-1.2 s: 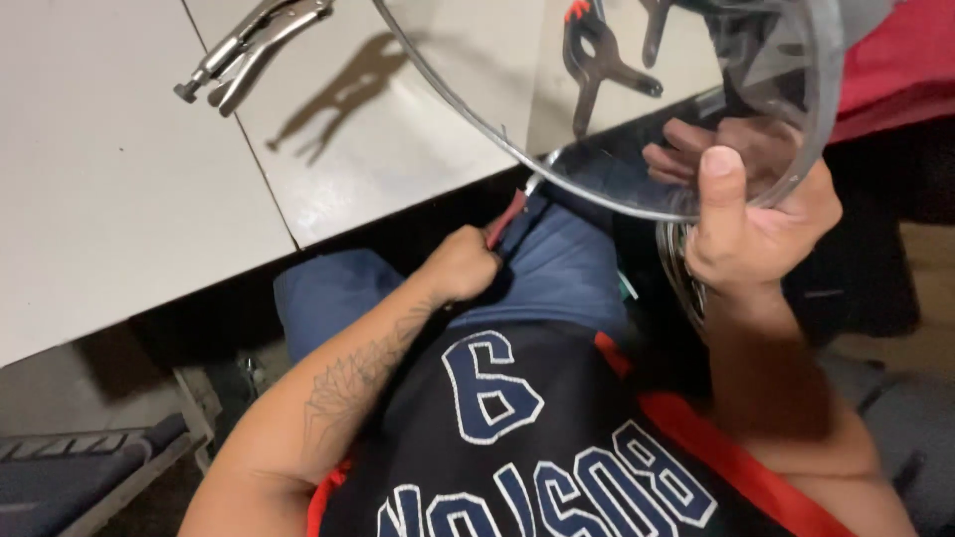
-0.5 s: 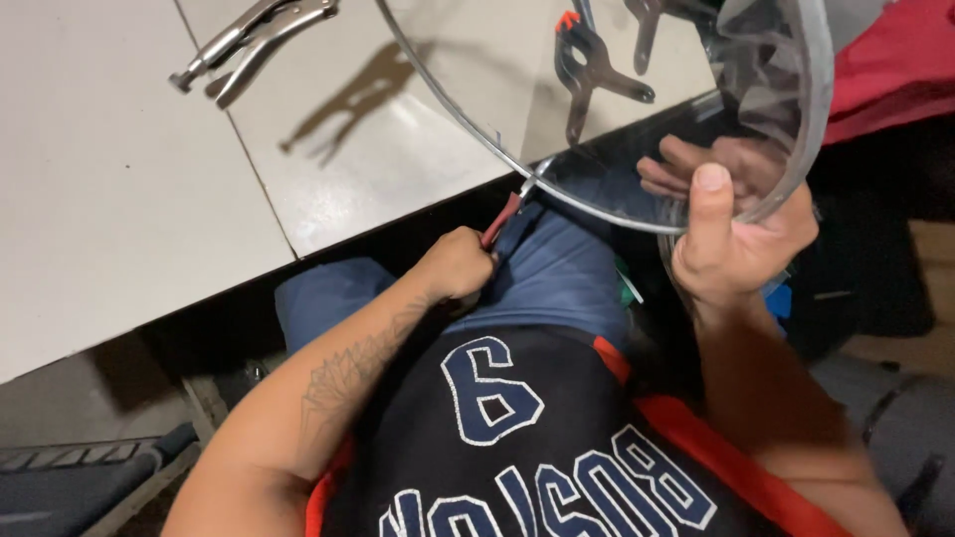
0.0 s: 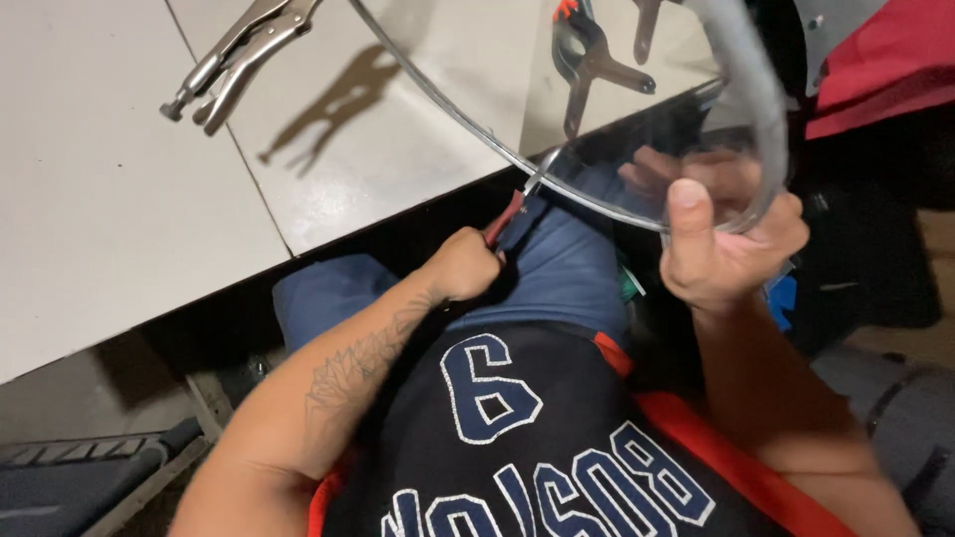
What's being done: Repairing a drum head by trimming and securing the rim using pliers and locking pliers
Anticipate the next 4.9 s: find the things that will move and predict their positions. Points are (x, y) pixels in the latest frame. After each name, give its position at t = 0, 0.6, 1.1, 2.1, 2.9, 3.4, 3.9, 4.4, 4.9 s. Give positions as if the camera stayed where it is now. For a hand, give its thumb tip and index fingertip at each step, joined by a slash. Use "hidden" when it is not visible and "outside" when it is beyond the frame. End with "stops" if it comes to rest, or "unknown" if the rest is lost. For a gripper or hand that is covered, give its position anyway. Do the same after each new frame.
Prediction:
clear drum head with metal rim: (589, 75) (601, 59) (592, 71) (595, 60) (602, 55) (610, 59) (620, 44) (591, 21) (582, 9)
red-handled pliers: (507, 218) (496, 210) (497, 215) (503, 220) (493, 226) (472, 243) (338, 246) (159, 192) (158, 170)
silver locking pliers: (239, 57) (194, 31) (197, 37) (199, 16) (191, 8) outside outside outside outside
left hand: (497, 255)/(479, 270) (473, 258)/(473, 270) (486, 259)/(470, 274) (501, 260)/(490, 275) (475, 283)/(489, 272) (446, 290)/(461, 296) (305, 302)/(333, 275) (139, 241)/(112, 195) (58, 175)/(75, 197)
right hand: (678, 176)/(680, 170) (711, 127)/(687, 123) (686, 159)/(666, 156) (694, 151)/(673, 147) (698, 149)/(686, 144) (707, 133)/(699, 128) (720, 123)/(706, 122) (708, 125)/(692, 124) (706, 127)/(693, 126)

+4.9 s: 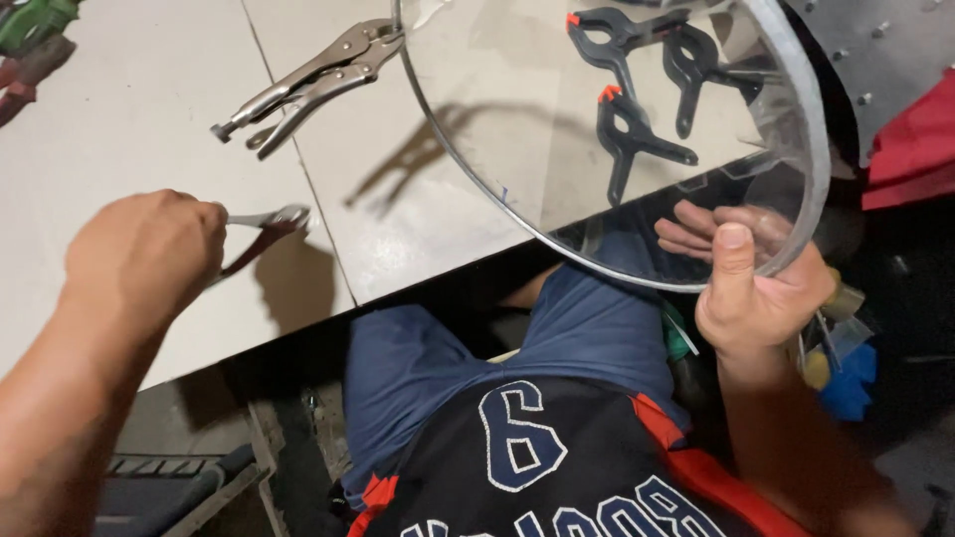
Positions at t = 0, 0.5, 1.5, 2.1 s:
clear drum head with metal rim: (612, 116) (615, 112) (637, 126) (615, 111)
left hand: (186, 241)/(194, 257) (191, 226)/(206, 238) (196, 234)/(212, 233) (206, 265)/(207, 266)

